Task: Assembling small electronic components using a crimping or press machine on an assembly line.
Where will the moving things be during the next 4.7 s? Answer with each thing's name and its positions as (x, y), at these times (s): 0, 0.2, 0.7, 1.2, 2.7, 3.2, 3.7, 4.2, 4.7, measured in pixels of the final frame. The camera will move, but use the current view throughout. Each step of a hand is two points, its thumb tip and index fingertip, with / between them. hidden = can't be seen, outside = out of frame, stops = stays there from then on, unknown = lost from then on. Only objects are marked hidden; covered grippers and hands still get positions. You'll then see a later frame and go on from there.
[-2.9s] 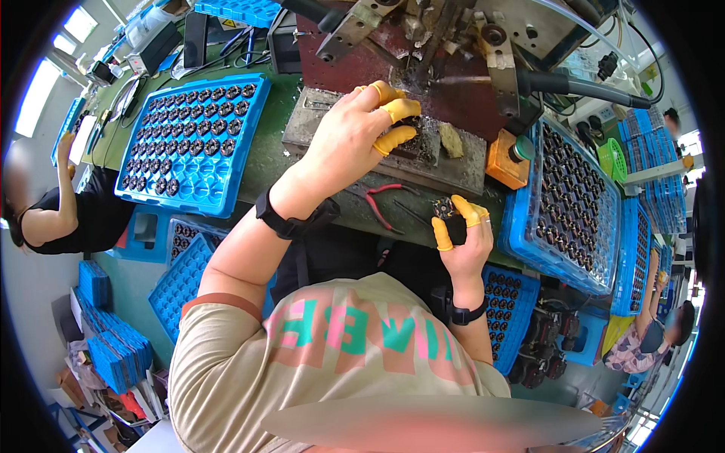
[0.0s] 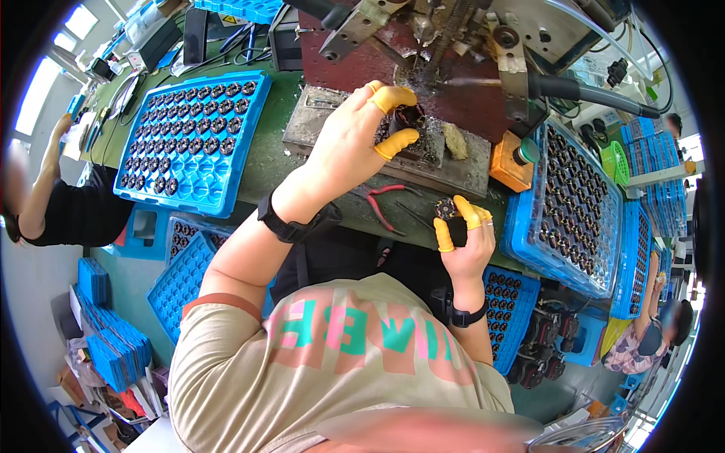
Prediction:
small round black wired component: (446, 208) (446, 208) (446, 166) (432, 150) (438, 151) (442, 152) (503, 153) (513, 166) (586, 241)
left hand: (415, 138)/(415, 104) (414, 135)/(412, 100) (411, 139)/(411, 107) (411, 141)/(415, 110) (410, 140)/(423, 116) (413, 143)/(424, 118) (415, 142)/(410, 93) (323, 162)/(309, 125) (277, 173)/(270, 155)
right hand: (437, 218)/(457, 199) (437, 218)/(458, 199) (435, 184)/(457, 152) (416, 170)/(441, 134) (419, 169)/(445, 131) (422, 173)/(447, 133) (489, 165)/(515, 140) (507, 176)/(529, 160) (574, 243)/(589, 238)

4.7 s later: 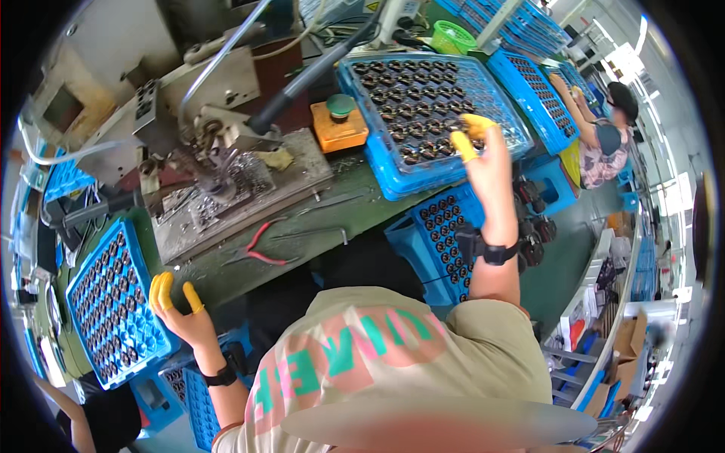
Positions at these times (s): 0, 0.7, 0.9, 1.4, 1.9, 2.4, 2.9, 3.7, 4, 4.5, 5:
small round black wired component: (223, 188) (223, 188) (223, 188) (223, 188) (223, 188) (223, 188) (220, 176) (218, 174) (223, 173) (219, 178) (328, 232)
left hand: (185, 286)/(168, 278) (198, 272)/(183, 262) (203, 266)/(187, 260) outside unknown
right hand: (453, 138)/(464, 122) (504, 126)/(502, 113) (501, 120)/(501, 110) (380, 166)/(373, 152) (357, 199)/(349, 190) (307, 202)/(296, 192) (239, 191)/(241, 153) (240, 181)/(242, 154) (242, 182)/(249, 157) (238, 189)/(238, 151) (325, 258)/(315, 224)

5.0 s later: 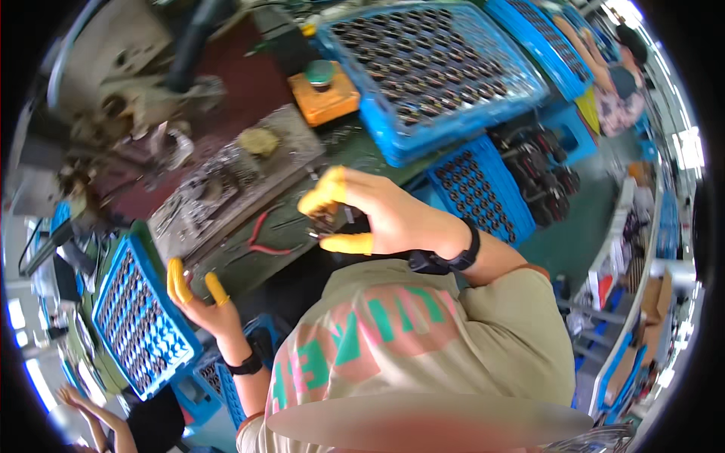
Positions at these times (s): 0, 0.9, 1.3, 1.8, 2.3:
small round black wired component: (328, 217) (496, 186) hidden hidden hidden
left hand: (205, 275)/(177, 264) (198, 266)/(182, 254) (206, 260)/(186, 247) (220, 282)/(201, 275) (211, 295)/(201, 288)
right hand: (332, 245)/(314, 210) (491, 188)/(495, 179) (493, 181)/(496, 175) (411, 199)/(408, 183) (374, 254)/(360, 233)

